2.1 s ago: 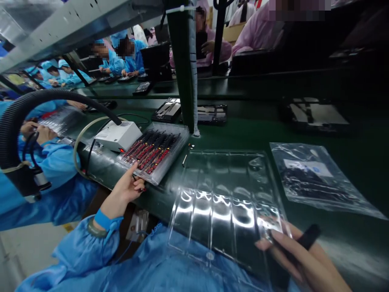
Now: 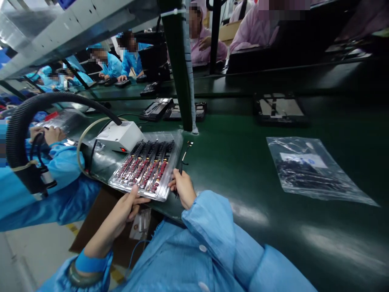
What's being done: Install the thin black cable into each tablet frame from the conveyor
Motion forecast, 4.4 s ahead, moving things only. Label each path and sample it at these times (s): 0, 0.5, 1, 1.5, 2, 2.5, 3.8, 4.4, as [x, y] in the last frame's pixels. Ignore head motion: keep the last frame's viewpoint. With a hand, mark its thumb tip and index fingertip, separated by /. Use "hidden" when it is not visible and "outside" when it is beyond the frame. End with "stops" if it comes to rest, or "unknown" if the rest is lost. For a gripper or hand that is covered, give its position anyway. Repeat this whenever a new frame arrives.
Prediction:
clear tray filled with cables: [146, 165] [149, 152] stops
black tweezers: [181, 170] [256, 192] outside outside outside outside outside [267, 184]
thin black cable: hidden hidden hidden [226, 165] hidden hidden [181, 163] [223, 173]
black tablet frame with silver panel: [280, 107] [280, 107] [280, 107] [280, 107] [285, 105] hidden [226, 203] [222, 202]
right hand: [175, 168]/[172, 173] [267, 173]/[244, 177] outside [369, 200]/[365, 198] [366, 198]/[362, 195] [376, 200]/[370, 195] [352, 198]/[354, 200] [260, 178]/[260, 182]

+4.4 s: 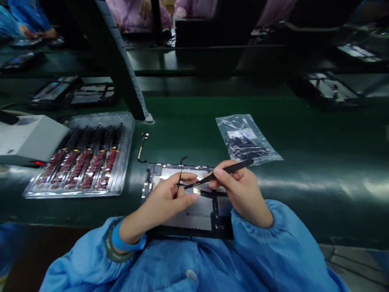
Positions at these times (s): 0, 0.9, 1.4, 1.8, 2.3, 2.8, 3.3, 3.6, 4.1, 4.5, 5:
black tweezers: [221, 173] [190, 172] [186, 173] [104, 219] outside outside [83, 208] [226, 162] [207, 161] [219, 157] [204, 165]
thin black cable: [181, 170] [166, 167] [152, 172] hidden hidden hidden hidden [137, 176] [165, 161] [169, 163] [180, 168]
left hand: [198, 195]/[195, 180] [185, 188]/[176, 191] [167, 183]/[165, 184] [146, 180]/[145, 182] [139, 175]/[141, 183] [137, 176]/[139, 184] [137, 171]/[141, 179] [137, 173]/[152, 178] [170, 170]/[177, 177] [172, 172]/[180, 182] [179, 177]/[182, 175]
right hand: [214, 169]/[215, 171] [185, 167]/[188, 173] [181, 166]/[185, 171] [87, 220]/[106, 215] outside outside [70, 204]/[86, 206] [208, 157]/[216, 156] [195, 161]/[197, 162] [206, 154]/[200, 156] [190, 157]/[185, 161]

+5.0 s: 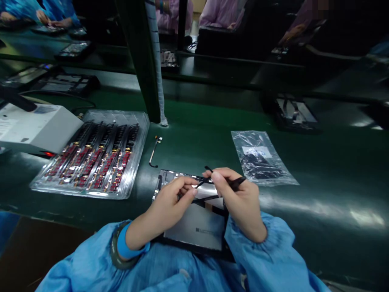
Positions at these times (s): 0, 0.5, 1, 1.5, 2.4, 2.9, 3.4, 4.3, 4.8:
black tweezers: [230, 184] [230, 167] [229, 170] [239, 167] hidden hidden hidden hidden [263, 230]
thin black cable: [201, 182] [180, 160] [181, 161] [183, 162] [197, 176] [204, 183] [210, 187] stops
left hand: [197, 191]/[199, 188] [181, 168]/[179, 173] [179, 170]/[179, 174] [183, 171]/[182, 176] [193, 186]/[192, 185] [192, 189]/[198, 188] [191, 189]/[205, 184] [191, 189]/[204, 185] [201, 178]/[192, 176]
right hand: [215, 173]/[207, 176] [215, 167]/[216, 167] [213, 170]/[214, 172] [226, 160]/[218, 162] [212, 194]/[207, 182] [217, 193]/[209, 184] [228, 199]/[218, 190] [228, 200]/[219, 189] [253, 218]/[249, 219]

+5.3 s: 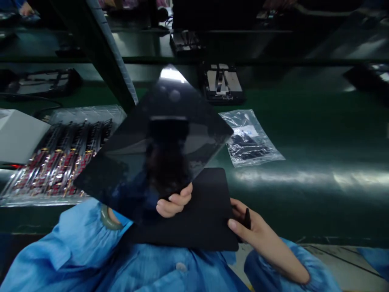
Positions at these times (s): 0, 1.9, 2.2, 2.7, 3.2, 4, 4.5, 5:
black tweezers: [247, 219] hidden hidden [160, 134] [177, 143] [159, 164] [17, 261] [152, 195]
thin black cable: [133, 146] [133, 146] [143, 140] [148, 147] [155, 141] [144, 146] [152, 153] [143, 175]
black tablet frame with silver panel: hidden [234, 90] [158, 69] [80, 80] stops
right hand: [228, 216]/[217, 199] [264, 102]/[274, 113] [182, 69]/[183, 76] [156, 138]/[154, 130] [164, 149]/[169, 154] [161, 158]/[156, 152] [10, 282]/[13, 286] [146, 170]/[139, 178]

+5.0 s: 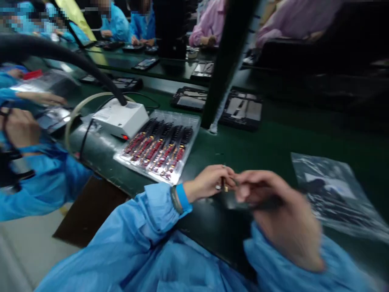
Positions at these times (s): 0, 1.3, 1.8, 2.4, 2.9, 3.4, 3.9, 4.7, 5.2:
black tweezers: [267, 203] outside outside [292, 216] [283, 215] [291, 219] outside outside outside
thin black cable: [223, 180] [229, 165] [275, 199] [255, 191] [254, 193] [257, 193] [329, 193] hidden hidden
left hand: [233, 175]/[233, 174] [233, 167]/[244, 167] [297, 230]/[290, 213] [283, 221]/[270, 215] [284, 224]/[271, 219] [286, 226]/[274, 219] [368, 217]/[352, 226] unknown
right hand: [269, 180]/[248, 183] outside [387, 254]/[363, 247] [294, 211]/[283, 213] [287, 211]/[277, 211] [295, 215]/[286, 217] outside outside outside

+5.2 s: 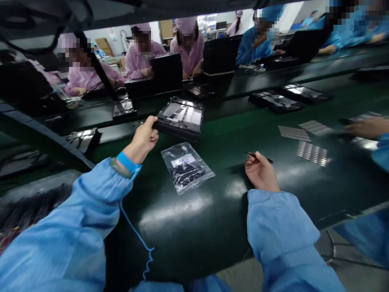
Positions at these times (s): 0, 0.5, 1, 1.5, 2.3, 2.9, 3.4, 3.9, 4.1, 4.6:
black tweezers: [260, 157] [258, 165] [150, 193] [151, 193] [98, 236] [107, 234] [151, 197] [171, 202] [148, 219] hidden
thin black cable: hidden [67, 226] [63, 226] [75, 226] [85, 243] [89, 243] hidden hidden hidden hidden
black tablet frame with silver panel: [181, 116] [129, 262] [118, 255] [105, 256] stops
left hand: [156, 117]/[152, 122] [81, 233]/[82, 240] [87, 222]/[94, 217] [94, 222]/[101, 219] [86, 235]/[87, 231] [88, 235]/[89, 240] [39, 192]/[42, 191] [41, 194]/[43, 192] [87, 219]/[94, 208] [126, 223]/[128, 223]
right hand: [255, 152]/[257, 154] [258, 163]/[260, 163] [134, 199]/[147, 196] [135, 201]/[144, 200] [91, 225]/[92, 226] [94, 229]/[97, 237] [134, 195]/[148, 189] [152, 202]/[156, 193] [140, 211]/[140, 206] [144, 217]/[140, 212]

